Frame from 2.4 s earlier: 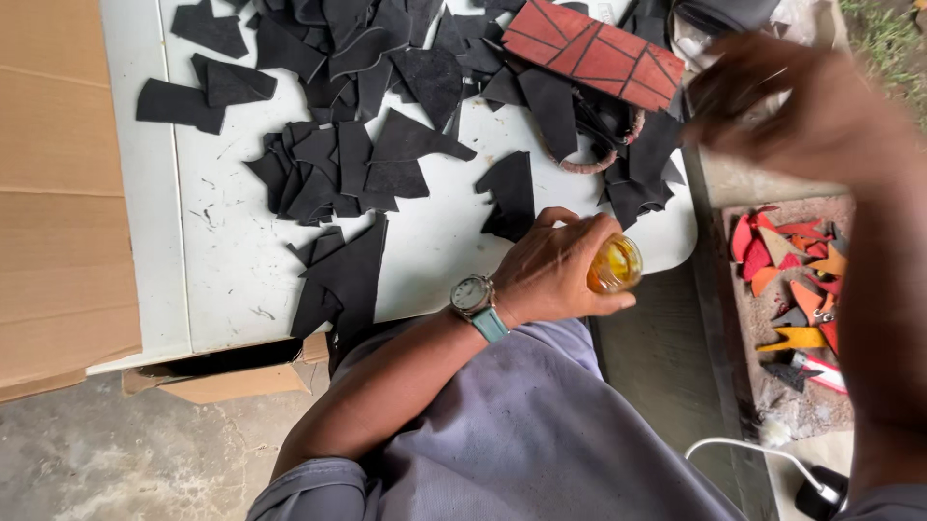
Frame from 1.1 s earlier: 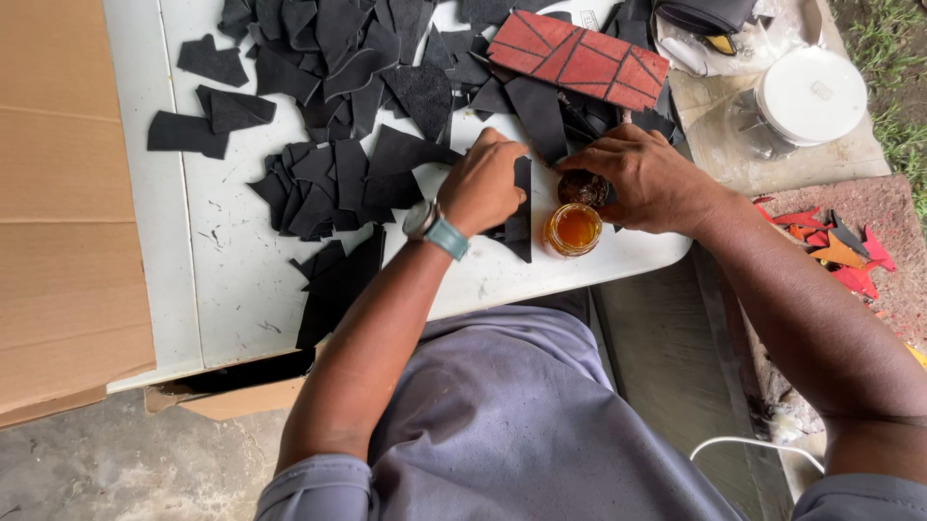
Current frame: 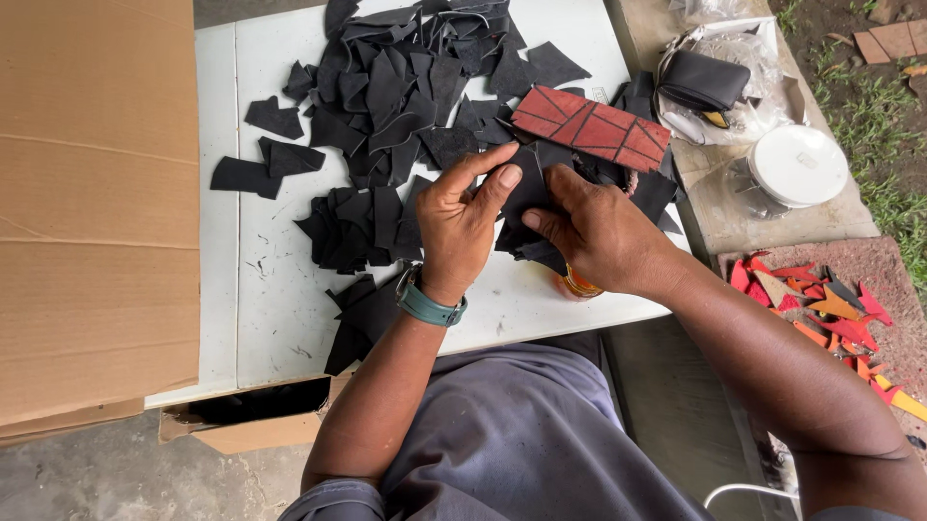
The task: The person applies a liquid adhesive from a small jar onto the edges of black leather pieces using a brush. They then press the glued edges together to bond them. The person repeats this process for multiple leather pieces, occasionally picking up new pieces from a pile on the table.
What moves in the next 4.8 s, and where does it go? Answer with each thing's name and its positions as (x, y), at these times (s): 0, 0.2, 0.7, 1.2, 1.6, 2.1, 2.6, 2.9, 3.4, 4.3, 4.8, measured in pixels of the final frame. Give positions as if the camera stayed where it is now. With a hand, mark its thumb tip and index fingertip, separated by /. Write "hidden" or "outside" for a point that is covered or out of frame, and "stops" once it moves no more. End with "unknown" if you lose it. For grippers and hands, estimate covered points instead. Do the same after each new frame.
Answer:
bunch of pointed black leather pieces: (521, 188) (523, 190) (504, 176) (499, 176) (488, 173) (491, 181) (488, 182) (488, 181) (529, 197) (512, 263) (515, 269)
left hand: (514, 173)/(512, 146) (515, 172)/(510, 146) (496, 187)/(501, 169) (507, 204)/(478, 151) (506, 202)/(472, 152) (513, 208)/(481, 160) (505, 205)/(468, 159) (503, 206)/(472, 163) (539, 244)/(518, 181) (499, 304)/(504, 232) (496, 304)/(510, 234)
right hand: (529, 222)/(558, 212) (529, 223)/(559, 215) (529, 232)/(546, 187) (530, 252)/(544, 183) (520, 273)/(541, 182) (518, 258)/(540, 221) (528, 266)/(550, 236) (534, 255)/(552, 236) (541, 228)/(549, 219) (577, 328)/(582, 278) (605, 342)/(598, 289)

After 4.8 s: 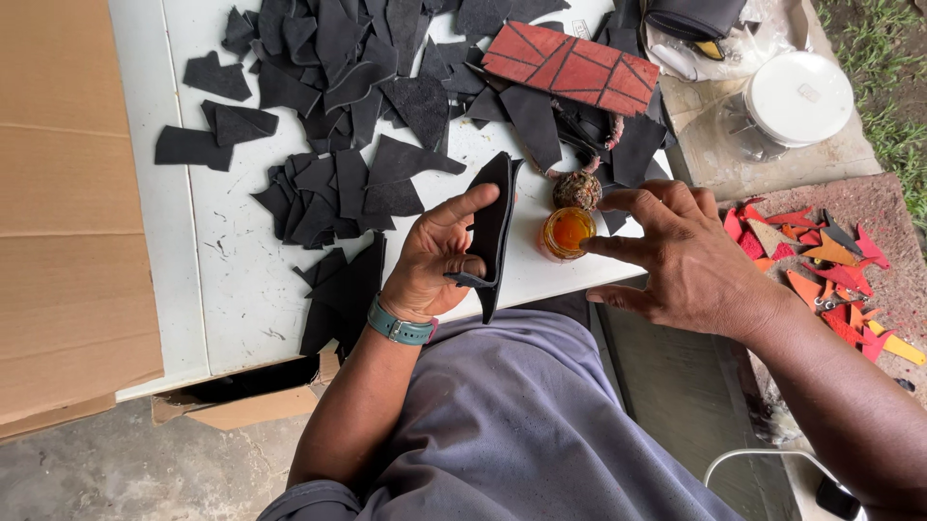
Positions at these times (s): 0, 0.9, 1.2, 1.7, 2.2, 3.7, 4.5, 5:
bunch of pointed black leather pieces: (495, 232) (500, 246) (499, 245) (495, 238) (492, 241) (479, 217) (494, 215) (494, 212)
left hand: (476, 271)/(488, 193) (470, 275)/(498, 201) (471, 274)/(497, 197) (472, 272)/(494, 196) (465, 268)/(489, 191) (464, 249)/(473, 194) (481, 276)/(495, 194) (484, 273)/(494, 197)
right hand: (595, 303)/(588, 247) (607, 253)/(562, 177) (593, 265)/(557, 166) (577, 253)/(546, 171) (554, 322)/(513, 258) (597, 265)/(589, 224) (588, 293)/(564, 236) (559, 297)/(522, 244)

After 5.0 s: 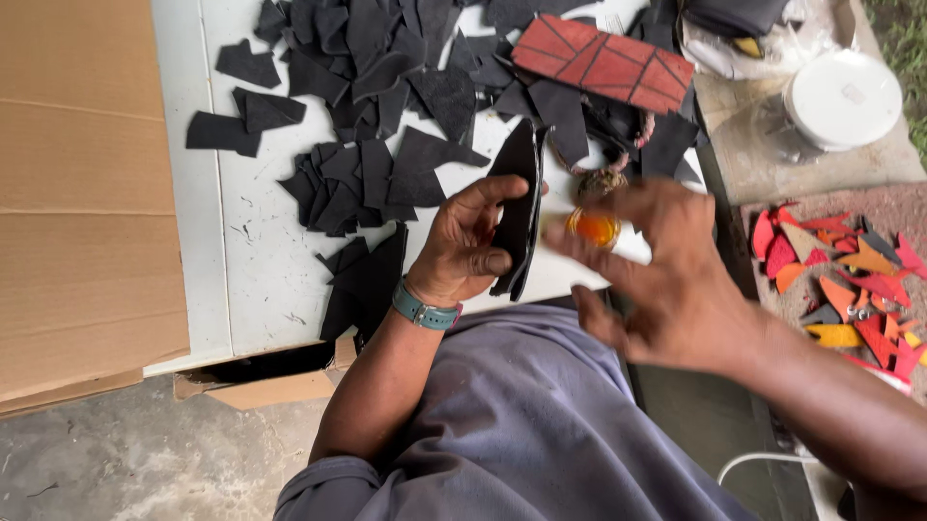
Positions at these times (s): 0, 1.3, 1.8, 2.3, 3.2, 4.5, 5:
bunch of pointed black leather pieces: (519, 207) (496, 200) (524, 202) (520, 198) (520, 201) (506, 200) (513, 206)
left hand: (506, 266)/(519, 193) (490, 257)/(497, 177) (515, 263)/(527, 176) (509, 258)/(522, 174) (500, 262)/(520, 184) (497, 254)/(507, 174) (491, 265)/(510, 183)
right hand: (580, 292)/(548, 237) (606, 285)/(601, 235) (609, 337)/(577, 249) (590, 364)/(543, 281) (598, 260)/(562, 185) (557, 368)/(505, 337) (560, 306)/(511, 275)

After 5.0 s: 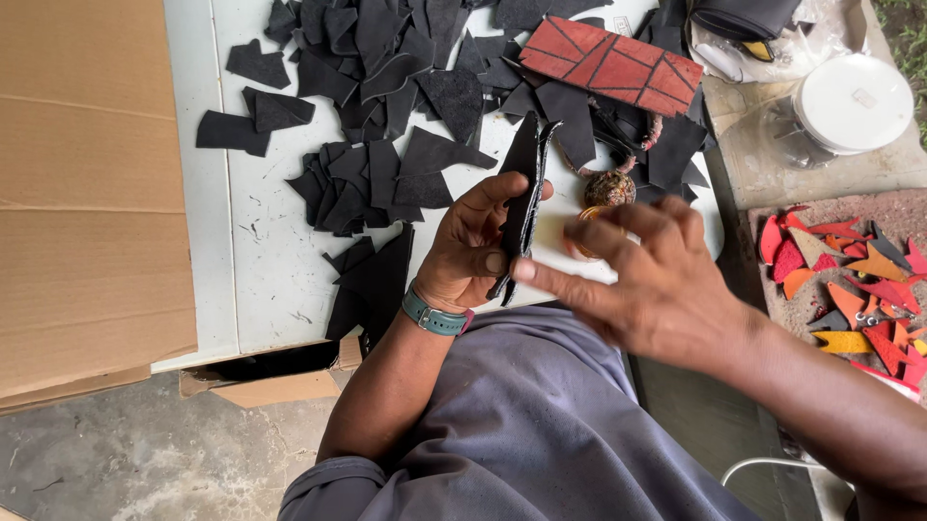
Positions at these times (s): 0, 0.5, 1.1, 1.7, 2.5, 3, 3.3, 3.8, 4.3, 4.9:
bunch of pointed black leather pieces: (523, 203) (532, 229) (542, 242) (535, 221) (529, 225) (508, 219) (493, 201) (504, 210) (515, 227) (351, 201)
left hand: (499, 263)/(520, 180) (498, 284)/(535, 206) (505, 291)/(546, 218) (509, 275)/(537, 199) (501, 272)/(529, 194) (478, 280)/(509, 198) (469, 263)/(490, 184) (481, 259)/(502, 189) (485, 281)/(516, 202) (350, 259)/(337, 175)
right hand: (568, 305)/(520, 273) (598, 256)/(555, 221) (636, 218)/(592, 153) (608, 263)/(553, 221) (617, 231)/(547, 190) (614, 180)/(552, 119) (548, 288)/(481, 247) (535, 336)/(468, 324) (600, 209)/(532, 161) (504, 317)/(477, 244)

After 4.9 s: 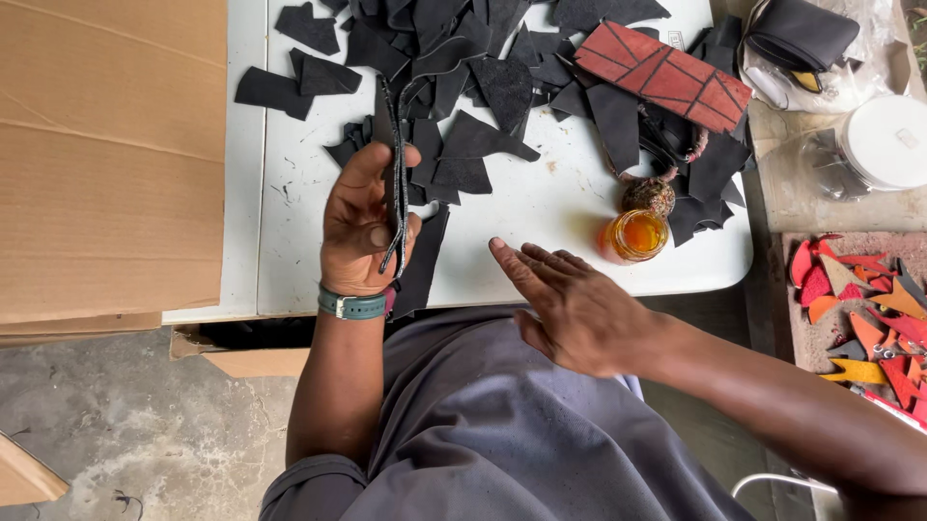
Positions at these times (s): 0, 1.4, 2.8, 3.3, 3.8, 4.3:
bunch of pointed black leather pieces: (394, 177) (362, 194) (487, 238) (495, 232) (495, 236) (501, 245)
left hand: (385, 234)/(384, 148) (375, 244)/(374, 181) (497, 278)/(505, 231) (504, 272)/(509, 223) (496, 272)/(488, 200) (422, 250)/(409, 224)
right hand: (522, 313)/(504, 238) (464, 259)/(469, 171) (470, 184)/(444, 86) (582, 137)/(579, 33) (578, 156)/(584, 45) (602, 163)/(608, 50)

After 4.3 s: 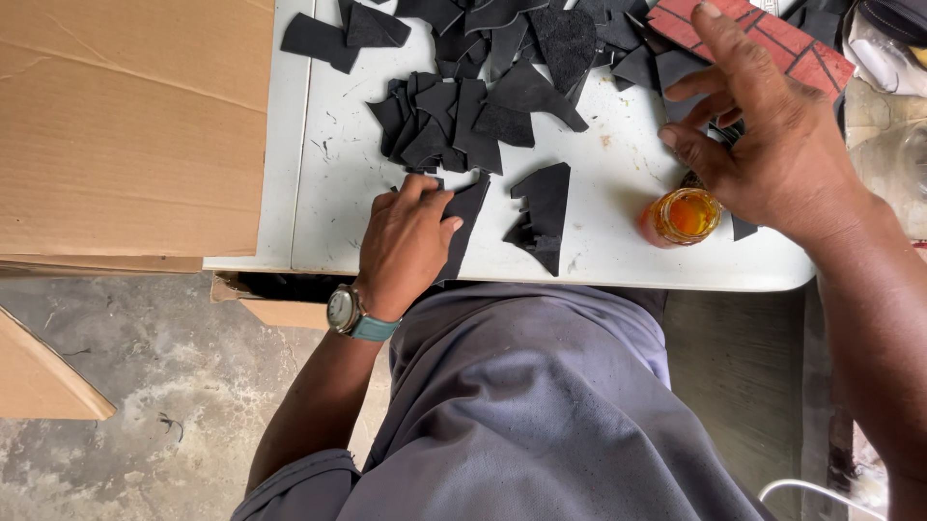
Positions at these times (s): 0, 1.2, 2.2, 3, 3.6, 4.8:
bunch of long straight-edged black leather pieces: (461, 220) (569, 147) (612, 140) (617, 194) (609, 202) (642, 225)
left hand: (461, 222)/(449, 193) (547, 122)/(525, 82) (600, 164)/(594, 109) (573, 206)/(586, 141) (569, 213)/(581, 150) (580, 233)/(623, 159)
right hand: (674, 142)/(708, 7) (585, 171)/(664, 14) (626, 178)/(704, 30) (669, 264)/(688, 216) (672, 268)/(674, 217) (694, 250)/(696, 147)

